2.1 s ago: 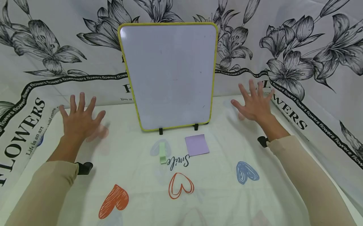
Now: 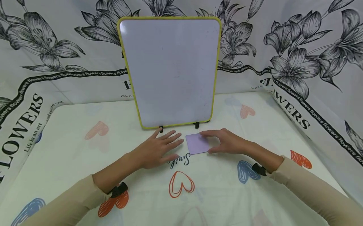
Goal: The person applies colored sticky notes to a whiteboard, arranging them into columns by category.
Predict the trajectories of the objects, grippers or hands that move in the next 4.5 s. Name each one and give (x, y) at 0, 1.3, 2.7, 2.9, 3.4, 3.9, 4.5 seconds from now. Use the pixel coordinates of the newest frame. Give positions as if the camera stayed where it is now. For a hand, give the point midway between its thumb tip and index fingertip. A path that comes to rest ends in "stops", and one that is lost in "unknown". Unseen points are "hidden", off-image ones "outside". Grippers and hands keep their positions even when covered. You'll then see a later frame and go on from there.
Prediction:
purple square sticky note: (197, 144) (197, 144) (196, 143) (196, 142) (196, 140) (196, 139) (196, 136)
left hand: (176, 150) (182, 157) (182, 159) (183, 160) (184, 159) (186, 158) (187, 158)

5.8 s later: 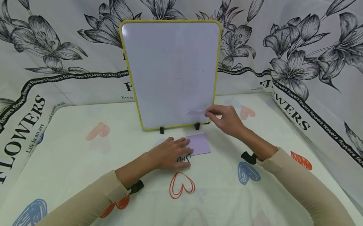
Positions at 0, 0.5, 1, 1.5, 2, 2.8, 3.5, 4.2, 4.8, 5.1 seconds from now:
purple square sticky note: (197, 112) (196, 88) (196, 70) (195, 63) stops
left hand: (187, 159) (187, 160) (186, 160) (186, 159) (186, 159) (186, 159) (187, 153) (180, 73) (181, 65) (181, 65)
right hand: (202, 115) (205, 93) (204, 76) (203, 69) stops

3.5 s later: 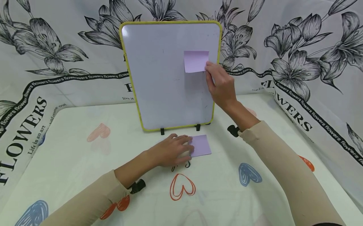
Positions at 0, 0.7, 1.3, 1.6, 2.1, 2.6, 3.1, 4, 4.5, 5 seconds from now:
left hand: (188, 154) (180, 74) (181, 66) (181, 66) unknown

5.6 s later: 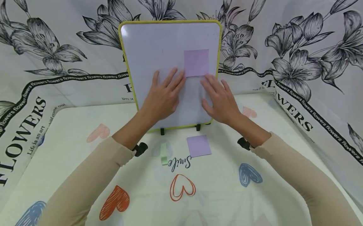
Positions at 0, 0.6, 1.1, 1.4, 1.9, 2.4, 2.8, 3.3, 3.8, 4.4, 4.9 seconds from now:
purple square sticky note: (199, 146) (199, 146) (199, 146) (199, 146) (199, 146) (199, 145) (198, 143) (199, 141) (200, 138) (200, 118) (196, 100)
left hand: (178, 86) (185, 121) (185, 143) (184, 146) (185, 148) stops
right hand: (199, 90) (203, 121) (201, 145) (201, 148) (202, 149) (202, 149) (203, 148) (203, 146) (206, 139) (205, 121) (203, 107)

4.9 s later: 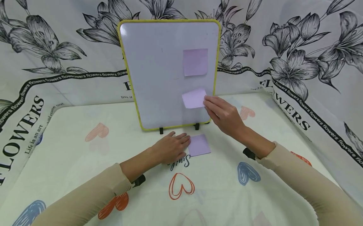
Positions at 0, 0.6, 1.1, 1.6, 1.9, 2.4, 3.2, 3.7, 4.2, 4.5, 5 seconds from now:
purple square sticky note: (194, 99) (195, 89) (194, 90) stops
right hand: (202, 105) (202, 96) (200, 97) (200, 98) (200, 98) (199, 98) (199, 98) (189, 96) (189, 93) (194, 92) (198, 91)

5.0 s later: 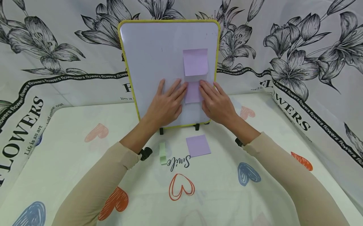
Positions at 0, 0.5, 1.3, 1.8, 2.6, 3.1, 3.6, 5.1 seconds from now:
right hand: (199, 92) (198, 94) (196, 98) (176, 124) (160, 149) stops

